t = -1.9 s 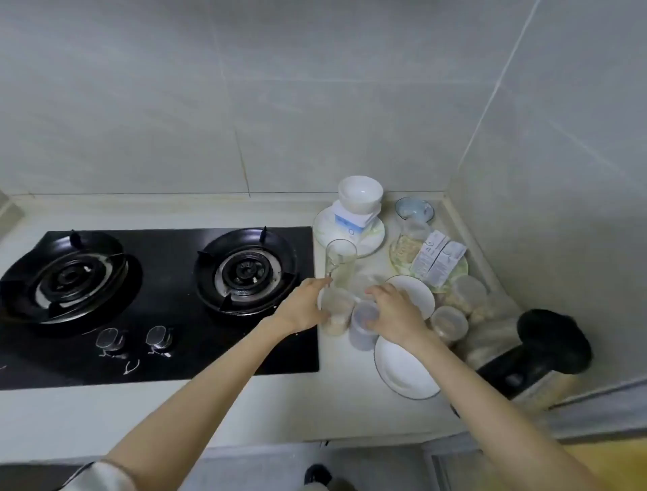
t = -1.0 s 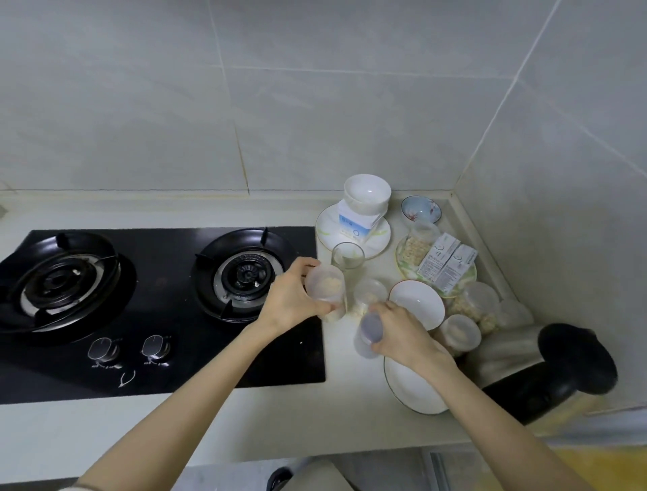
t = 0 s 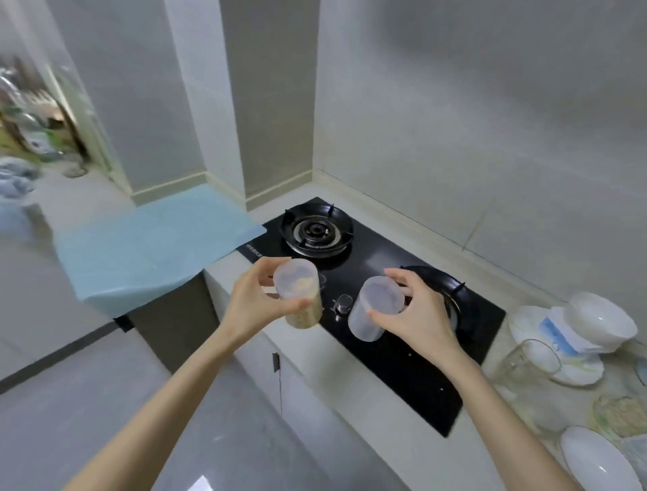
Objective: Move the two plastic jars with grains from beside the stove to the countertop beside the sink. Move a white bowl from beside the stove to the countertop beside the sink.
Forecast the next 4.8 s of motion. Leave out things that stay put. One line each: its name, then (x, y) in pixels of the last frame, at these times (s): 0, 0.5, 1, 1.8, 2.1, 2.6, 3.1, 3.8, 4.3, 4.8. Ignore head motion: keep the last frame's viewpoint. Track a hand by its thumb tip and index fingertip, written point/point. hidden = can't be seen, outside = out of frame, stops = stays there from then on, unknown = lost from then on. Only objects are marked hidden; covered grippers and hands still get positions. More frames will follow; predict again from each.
plastic jar of light grains: (299, 293) outside outside outside outside outside outside outside outside outside
plastic jar of dark grains: (374, 308) outside outside outside hidden outside outside outside outside outside
left hand: (312, 301)/(296, 262) outside outside unknown
right hand: (366, 311)/(382, 271) (24, 312)/(48, 257) outside outside outside outside outside outside outside outside

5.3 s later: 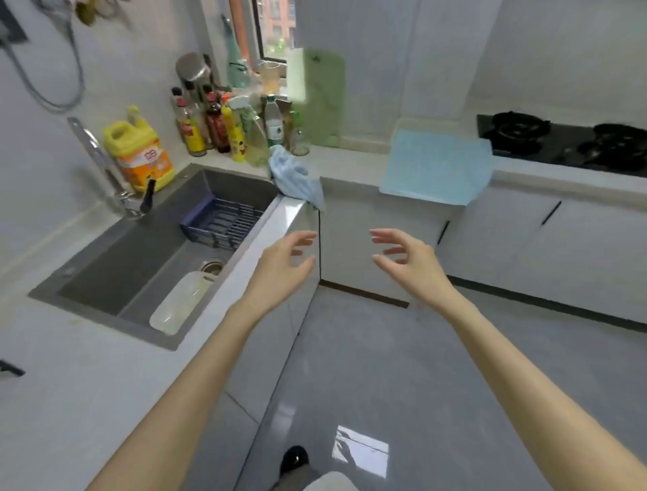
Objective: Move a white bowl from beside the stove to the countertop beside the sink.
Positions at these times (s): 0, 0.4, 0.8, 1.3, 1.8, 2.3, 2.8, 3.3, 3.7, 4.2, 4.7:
white bowl with dark green rim: hidden outside outside outside outside outside outside outside outside outside (624, 173)
left hand: (313, 256)/(317, 233) (486, 192)/(495, 178) (615, 151)/(629, 141) outside outside outside outside outside outside outside outside/(626, 178)
right hand: (373, 255)/(370, 231) (549, 211)/(553, 191) outside outside outside outside outside outside outside outside (644, 169)/(623, 154)

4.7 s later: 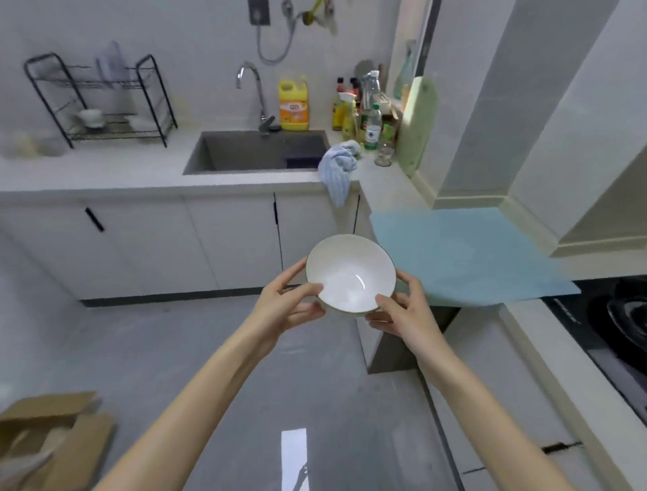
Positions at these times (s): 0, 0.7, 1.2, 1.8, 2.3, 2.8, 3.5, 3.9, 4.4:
plastic jar of light grains: (22, 145) (22, 145) (22, 145) (22, 145) (22, 145) (22, 145) (15, 141) (5, 134) outside
white bowl with dark green rim: (350, 273) (98, 169) (23, 140) outside outside outside outside outside outside
left hand: (323, 290)/(315, 258) (80, 183)/(65, 173) (10, 151)/outside outside outside outside outside outside outside
right hand: (375, 295)/(387, 269) (125, 173)/(129, 155) (51, 144)/(50, 130) (15, 140)/(18, 133) (11, 150)/(13, 145) (13, 152)/(16, 149) (12, 146)/(9, 136) (4, 135)/(0, 129) (3, 118)/outside

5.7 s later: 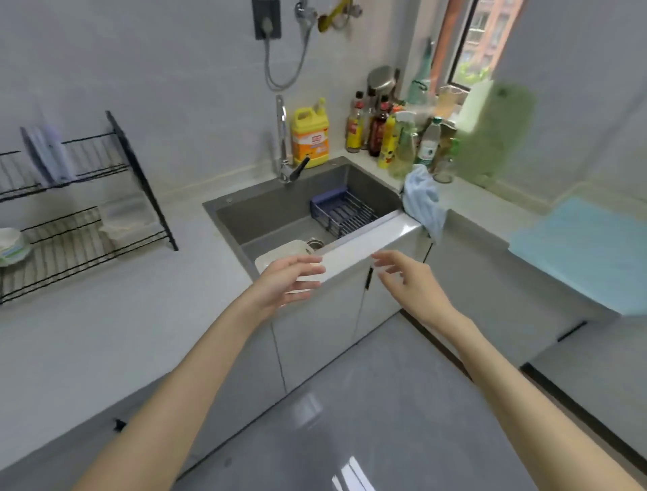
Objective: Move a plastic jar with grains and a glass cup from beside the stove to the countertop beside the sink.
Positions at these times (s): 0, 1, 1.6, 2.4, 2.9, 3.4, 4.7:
left hand: (316, 267)/(322, 260) outside outside outside outside outside outside
right hand: (380, 272)/(370, 255) outside outside outside outside outside outside

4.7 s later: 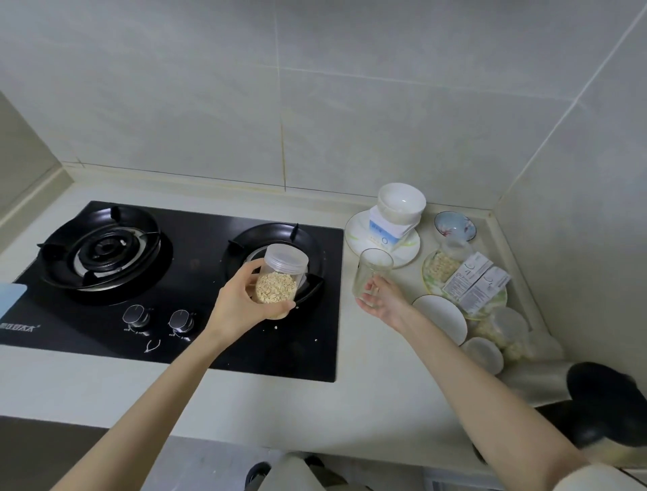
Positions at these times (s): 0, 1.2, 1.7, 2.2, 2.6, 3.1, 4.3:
clear plastic jar of oats: (280, 277) outside hidden hidden hidden hidden hidden
glass cup with handle: (372, 274) outside hidden hidden hidden hidden hidden
left hand: (293, 308)/(272, 262) outside unknown
right hand: (372, 278)/(369, 285) outside unknown

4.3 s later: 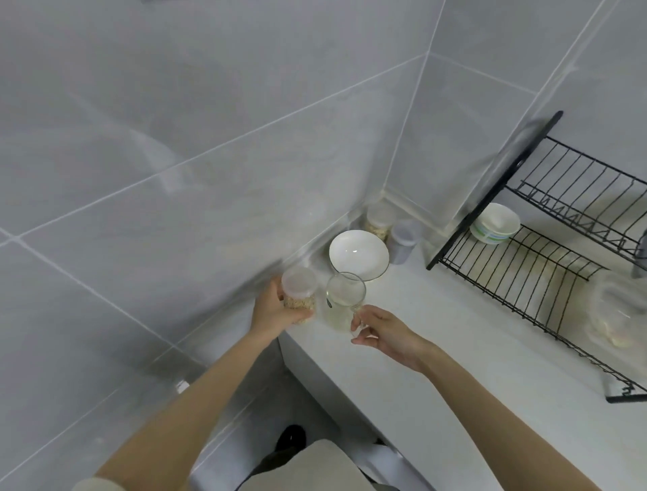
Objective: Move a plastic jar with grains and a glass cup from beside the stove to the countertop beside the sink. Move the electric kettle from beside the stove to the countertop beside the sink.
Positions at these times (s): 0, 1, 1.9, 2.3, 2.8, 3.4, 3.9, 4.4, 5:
clear plastic jar of oats: (299, 292) (288, 292) (281, 315) (281, 315) (281, 315) hidden hidden hidden hidden
glass cup with handle: (343, 301) (317, 270) (315, 274) (315, 274) (315, 274) hidden hidden hidden hidden
left hand: (315, 314)/(292, 281) (298, 309)/(281, 293) (291, 327)/(292, 297) (341, 420)/(356, 380) unknown
right hand: (358, 311)/(353, 324) (326, 281)/(319, 287) (407, 321)/(393, 305) (501, 479)/(484, 433) unknown

